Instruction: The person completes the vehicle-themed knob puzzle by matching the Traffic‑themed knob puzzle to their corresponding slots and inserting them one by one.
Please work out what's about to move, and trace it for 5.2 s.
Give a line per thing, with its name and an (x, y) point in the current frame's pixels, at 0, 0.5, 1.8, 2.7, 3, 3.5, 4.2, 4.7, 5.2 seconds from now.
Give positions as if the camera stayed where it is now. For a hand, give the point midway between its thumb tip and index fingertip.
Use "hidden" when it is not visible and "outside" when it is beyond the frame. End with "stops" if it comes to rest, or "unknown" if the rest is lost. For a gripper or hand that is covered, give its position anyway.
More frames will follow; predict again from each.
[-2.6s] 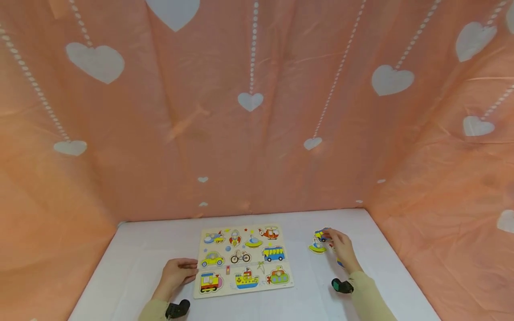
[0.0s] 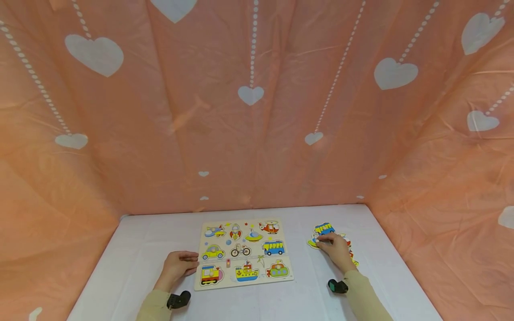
yellow UFO puzzle piece: (315, 242) (311, 242) (303, 241) (277, 235) (267, 233) (259, 233) (254, 236) stops
right hand: (314, 242) (310, 241) (301, 239) (274, 233) (265, 232) (257, 233) (251, 235) stops

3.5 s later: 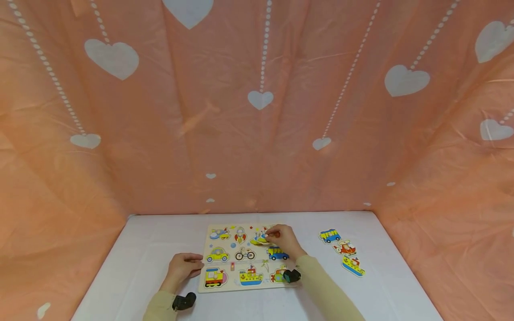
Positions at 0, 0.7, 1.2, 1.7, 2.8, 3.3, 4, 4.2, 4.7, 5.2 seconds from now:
right hand: (262, 236) (256, 239) (255, 239) (254, 240) (282, 231) (300, 227) (330, 229) (331, 230) (329, 234) (328, 235)

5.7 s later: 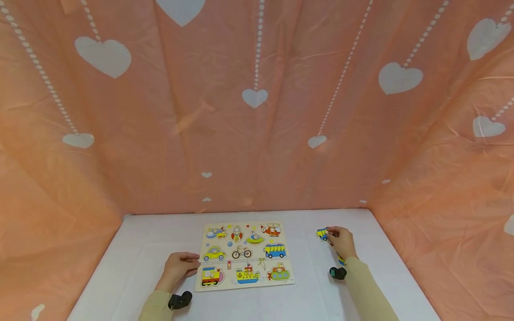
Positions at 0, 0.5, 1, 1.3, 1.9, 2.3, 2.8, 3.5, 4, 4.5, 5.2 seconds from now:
blue and yellow bus puzzle piece: (325, 234) (324, 234) (316, 236) (313, 236) (299, 237) (289, 239) (279, 244) (275, 249) stops
right hand: (324, 233) (323, 233) (316, 235) (312, 236) (298, 236) (288, 238) (277, 243) (272, 249) (271, 250) (271, 250) (276, 245)

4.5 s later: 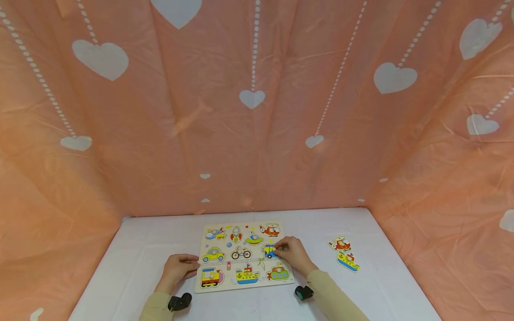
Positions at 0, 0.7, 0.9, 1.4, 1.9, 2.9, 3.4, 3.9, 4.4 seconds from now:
right hand: (270, 250) (275, 245) (281, 240) (302, 234) (329, 231) (344, 242) (339, 243) stops

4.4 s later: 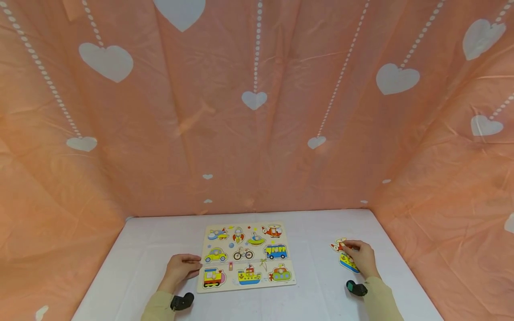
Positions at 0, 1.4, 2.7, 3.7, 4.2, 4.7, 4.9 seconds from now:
red helicopter puzzle piece: (341, 245) (306, 236) (272, 233) stops
right hand: (340, 245) (305, 235) (270, 233) (269, 230) (271, 230) (282, 234) (287, 235)

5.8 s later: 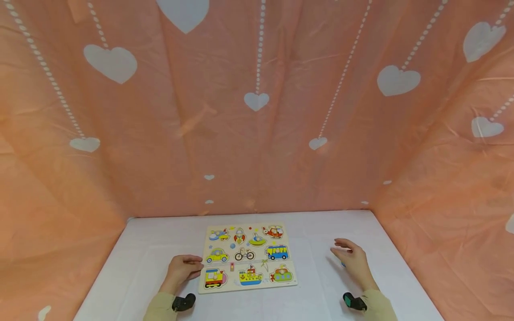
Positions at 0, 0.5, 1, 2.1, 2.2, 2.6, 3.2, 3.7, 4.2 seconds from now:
yellow and blue ship puzzle piece: (351, 263) (351, 263) (351, 263) (350, 264) (350, 264) (348, 263) (327, 259) (306, 254) (279, 257)
right hand: (330, 244) (352, 254) (357, 262) (350, 262) (350, 263) (347, 261) (324, 254) (303, 251) (276, 255)

